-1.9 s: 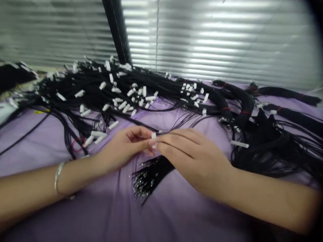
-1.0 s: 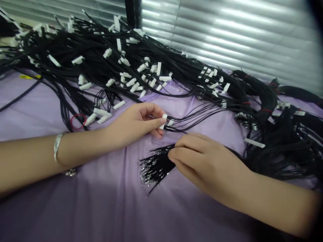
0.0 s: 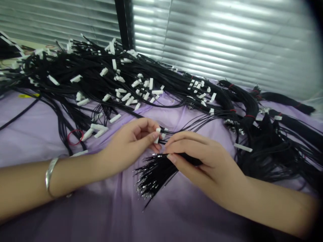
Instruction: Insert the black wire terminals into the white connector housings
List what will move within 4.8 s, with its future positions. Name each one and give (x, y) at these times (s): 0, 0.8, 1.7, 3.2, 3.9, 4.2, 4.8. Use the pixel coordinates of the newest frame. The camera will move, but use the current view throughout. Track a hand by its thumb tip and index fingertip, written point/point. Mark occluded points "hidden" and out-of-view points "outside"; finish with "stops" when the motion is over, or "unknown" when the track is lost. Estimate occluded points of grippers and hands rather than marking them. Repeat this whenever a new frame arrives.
white connector housing with black wires: (157, 135) (159, 151) (160, 152) (156, 141) (159, 149) (161, 150) (159, 147)
single black wire with metal terminal: (164, 154) (171, 149) (168, 150) hidden hidden hidden hidden
single black wire with metal terminal: hidden hidden hidden hidden (163, 162) (166, 163) (168, 148)
left hand: (165, 133)/(163, 135) (166, 151)/(163, 149) (165, 150)/(161, 151) (160, 141)/(160, 141) (165, 148)/(170, 147) (168, 153)/(171, 152) (167, 149)/(163, 141)
right hand: (173, 156)/(164, 159) (179, 150)/(183, 158) (175, 151)/(174, 159) unknown

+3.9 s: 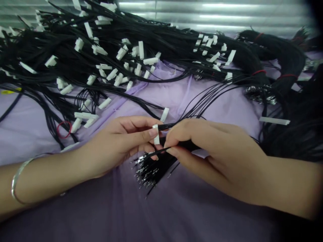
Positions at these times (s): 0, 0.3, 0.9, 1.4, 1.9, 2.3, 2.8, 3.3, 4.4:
single black wire with metal terminal: (160, 151) (163, 153) (168, 132) (171, 131) (169, 132) (168, 134) (166, 134) stops
left hand: (164, 133)/(170, 132) (167, 139)/(171, 137) (166, 134)/(161, 124) (165, 132)/(163, 127) (164, 132)/(164, 128) stops
right hand: (172, 147)/(169, 153) (174, 153)/(166, 158) (174, 131)/(176, 142) (179, 132)/(183, 141) (179, 135)/(185, 144) (178, 136)/(180, 143) (174, 133)/(174, 142) (177, 137)/(177, 144) (172, 135)/(173, 145)

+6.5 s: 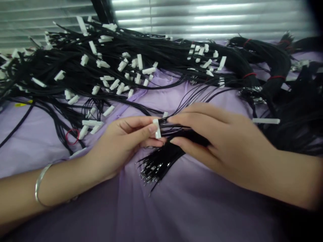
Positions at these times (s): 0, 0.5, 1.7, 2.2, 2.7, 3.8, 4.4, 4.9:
white connector housing with black wires: (157, 128) (151, 128) (155, 136) (155, 137) (156, 136) (156, 137) stops
single black wire with metal terminal: hidden hidden (170, 138) (172, 138) (173, 137) (171, 137) (170, 137) (163, 138)
left hand: (161, 129)/(164, 126) (158, 124)/(159, 122) (164, 136)/(164, 133) stops
right hand: (176, 138)/(171, 136) (171, 151)/(167, 155) (179, 140)/(181, 149) (182, 138)/(183, 147) (183, 138)/(187, 148) (181, 138)/(183, 148) (179, 138)/(181, 147) (171, 138)/(169, 146)

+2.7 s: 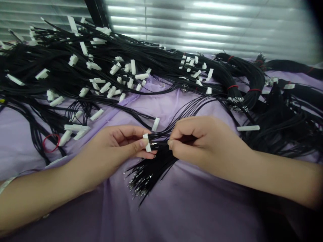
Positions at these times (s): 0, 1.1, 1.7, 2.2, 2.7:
single black wire with metal terminal: (164, 144) (162, 144) (161, 143) (155, 145) (153, 145)
right hand: (174, 145)/(178, 155) (173, 145)/(174, 155) (170, 145)/(172, 154) (163, 145)/(161, 153) (158, 144)/(159, 154)

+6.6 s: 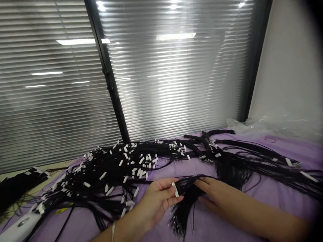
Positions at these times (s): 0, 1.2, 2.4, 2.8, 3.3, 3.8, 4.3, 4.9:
white connector housing with black wires: (175, 190) (164, 179) (169, 185) (167, 179) (170, 183) (174, 189) stops
bundle of black wires with metal terminals: hidden (183, 188) (186, 208) stops
left hand: (179, 187)/(179, 180) (166, 178)/(166, 172) (171, 185)/(172, 178) (171, 178)/(170, 173) (173, 182)/(170, 175) (176, 190)/(175, 182) (176, 189)/(172, 181) (177, 189)/(175, 183)

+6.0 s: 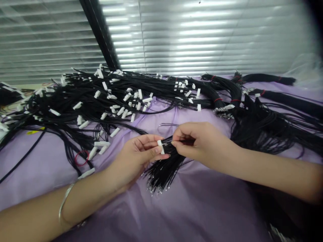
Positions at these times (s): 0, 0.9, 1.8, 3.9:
right hand: (179, 145)/(179, 149) (173, 146)/(176, 150) (174, 143)/(175, 147) (177, 150)/(166, 156)

